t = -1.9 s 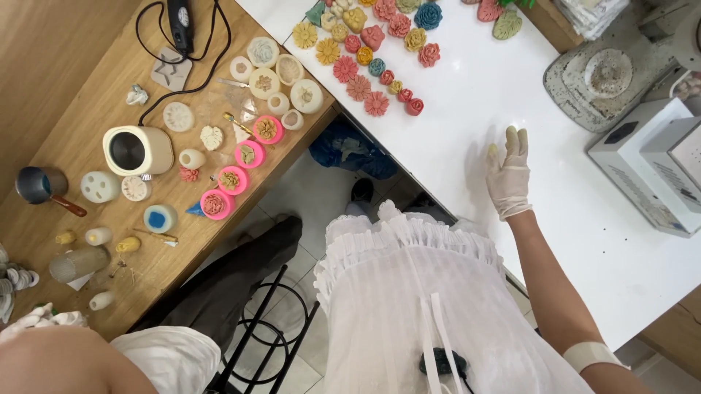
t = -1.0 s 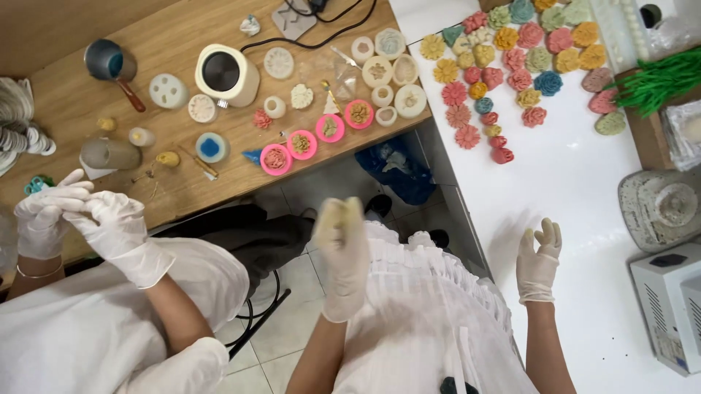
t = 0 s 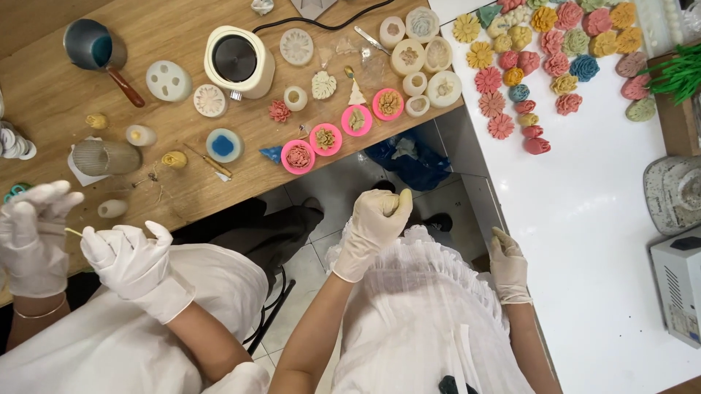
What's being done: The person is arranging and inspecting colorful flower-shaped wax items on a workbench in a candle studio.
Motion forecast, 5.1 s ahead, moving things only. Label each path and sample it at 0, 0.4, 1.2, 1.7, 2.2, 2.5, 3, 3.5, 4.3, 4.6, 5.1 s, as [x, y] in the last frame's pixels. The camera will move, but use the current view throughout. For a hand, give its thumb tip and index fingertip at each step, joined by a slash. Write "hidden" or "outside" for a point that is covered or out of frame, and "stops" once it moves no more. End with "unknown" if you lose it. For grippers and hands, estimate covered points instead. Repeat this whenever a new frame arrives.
cream wax leaf: [323, 85] [323, 82] [331, 49] [478, 136] [557, 173] [603, 185] [672, 188] [683, 177] outside stops
left hand: [409, 192]/[387, 218] [335, 87]/[309, 71] [351, 71]/[326, 31] [485, 148]/[485, 102] [558, 187]/[600, 149] [605, 203]/[638, 162] [690, 197]/[696, 166] [693, 173]/[691, 153] [626, 168]/[618, 156] [623, 167]/[615, 158] [620, 168]/[612, 156]
right hand: [494, 239]/[494, 230] [500, 247]/[500, 240] [509, 263]/[509, 256] [491, 186]/[529, 150] [549, 194]/[546, 179] [595, 198]/[584, 189] [647, 200]/[631, 194] [650, 187]/[633, 180] [673, 157]/[660, 157] [670, 159]/[664, 159] [665, 159]/[660, 155]

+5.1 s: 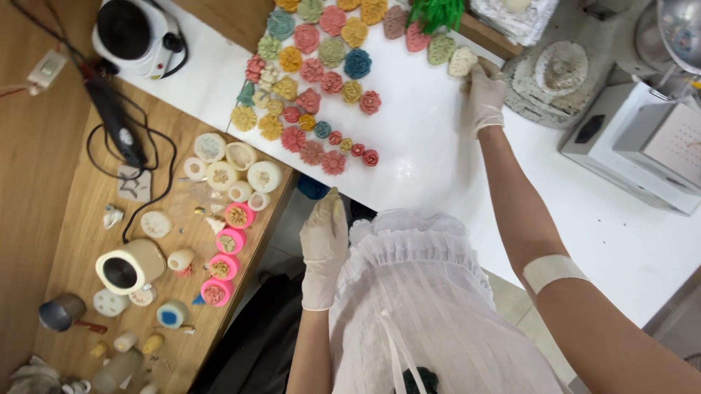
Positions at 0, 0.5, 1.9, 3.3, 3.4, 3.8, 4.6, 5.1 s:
cream wax leaf: [462, 62] [431, 52] stops
pink wax daisy: hidden hidden hidden outside outside outside outside [176, 372]
left hand: [337, 203]/[333, 190] [325, 216]/[323, 206] [171, 336]/[179, 319] outside/[113, 378] outside/[116, 377] outside/[125, 370] [122, 370]/[135, 345] [172, 330]/[219, 299]
right hand: [475, 63]/[472, 58] [471, 72]/[481, 57] [228, 237]/[216, 229] outside outside outside outside [219, 332]/[219, 327]

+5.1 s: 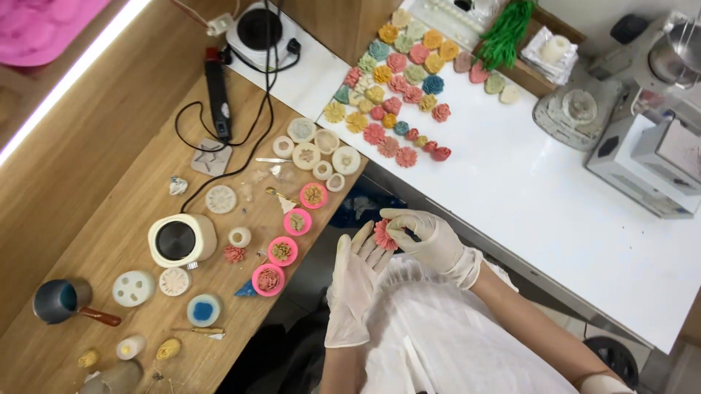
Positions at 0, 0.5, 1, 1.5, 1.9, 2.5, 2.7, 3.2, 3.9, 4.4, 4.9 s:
pink wax daisy: [386, 234] [437, 205] [443, 189] [419, 167] stops
yellow wax daisy: outside outside outside outside outside outside outside outside outside [336, 172] [452, 182]
left hand: [340, 236]/[371, 224] [402, 201]/[422, 198] [415, 191]/[431, 192] [381, 208]/[393, 207] [378, 211]/[391, 208] [329, 235]/[339, 223] [270, 254]/[280, 238] outside outside [359, 180]/[310, 169] [459, 196]/[441, 166]
right hand: [390, 234]/[392, 229] [439, 210]/[442, 189] [452, 190]/[449, 184] [422, 166]/[423, 167] [419, 165]/[419, 166] [374, 169]/[370, 165] [293, 186]/[286, 178] [83, 294]/[57, 289] [307, 226]/[293, 222] [384, 182]/[381, 160] [455, 193]/[456, 183]

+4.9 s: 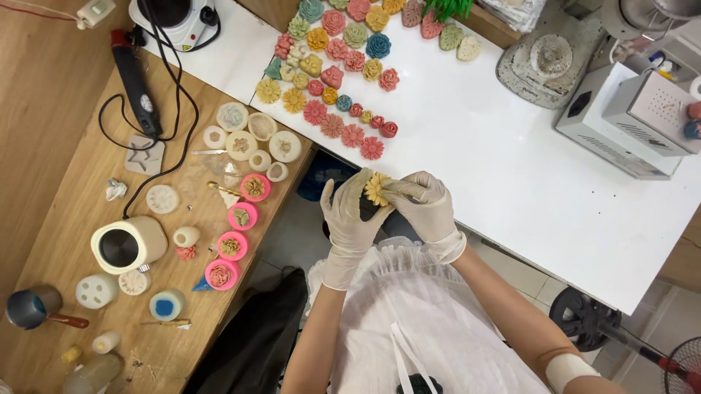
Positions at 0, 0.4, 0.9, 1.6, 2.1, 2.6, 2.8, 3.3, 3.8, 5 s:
yellow wax daisy: [379, 189] [395, 187] [395, 154] [388, 151] [392, 146] [396, 141] stops
green and blue wax flower: outside outside outside outside outside outside outside outside [116, 183] [411, 7]
left hand: [390, 200]/[365, 173] [410, 200]/[386, 172] [362, 212]/[331, 181] [348, 210]/[315, 183] [261, 223]/[216, 216] outside outside outside [144, 195]/outside [368, 182]/[335, 151]
right hand: [386, 197]/[387, 186] [406, 192]/[405, 186] [400, 157]/[401, 154] [388, 153]/[392, 151] [280, 188]/[274, 178] [97, 316]/[56, 319] [143, 281]/[118, 282] [185, 249]/[165, 242] [184, 182]/[166, 156] [403, 15]/outside

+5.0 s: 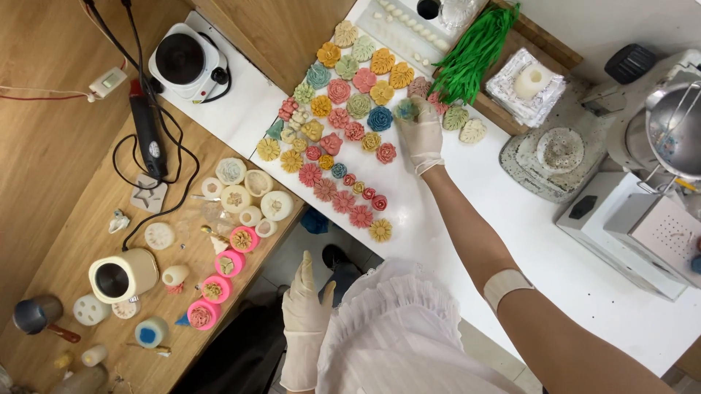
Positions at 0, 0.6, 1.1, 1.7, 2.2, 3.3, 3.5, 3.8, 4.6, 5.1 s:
green and blue wax flower: [406, 109] [403, 103] [397, 101] [392, 103] [403, 87] stops
left hand: [333, 283]/[304, 252] [340, 292]/[309, 264] [341, 290]/[312, 262] [339, 297]/[308, 271] [322, 306]/[288, 282] outside outside outside outside outside
right hand: [397, 118]/[412, 99] [396, 110]/[408, 94] [397, 110]/[401, 94] [395, 121]/[398, 99] [388, 133]/[383, 122] [235, 275]/[229, 267] [243, 276]/[234, 266] [259, 272]/[250, 261] [268, 276]/[262, 265] [252, 289]/[246, 274]

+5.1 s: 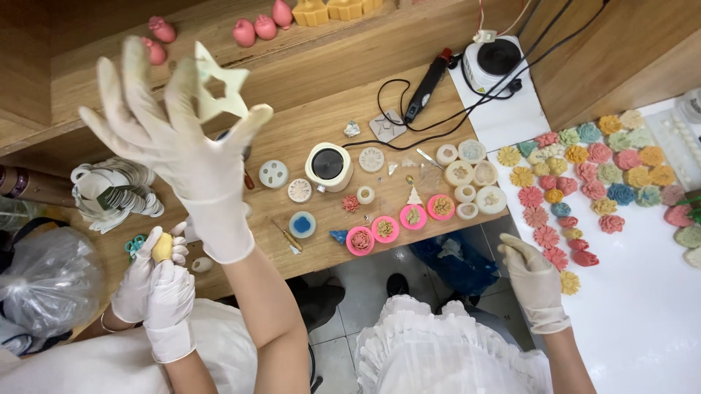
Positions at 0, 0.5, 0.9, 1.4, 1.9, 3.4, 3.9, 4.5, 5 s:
pale green wax star: [217, 88] [488, 236] [562, 270] [574, 300] [596, 291] [564, 308] [565, 300] [560, 305] [560, 305]
left hand: [268, 114]/[193, 61] [499, 262]/[498, 217] [562, 267]/[549, 241] [576, 296]/[570, 274] [551, 282]/[539, 273] [502, 262]/[494, 260] [485, 263]/[479, 263] [452, 237]/[444, 234] [316, 97]/[301, 75]
right hand: [506, 250]/[501, 237] [504, 244]/[492, 234] [586, 279]/[569, 273] [604, 308]/[588, 303] [618, 300]/[607, 297] [585, 317]/[580, 313] [583, 309]/[579, 305] [580, 299]/[589, 294] [561, 279]/[579, 265]

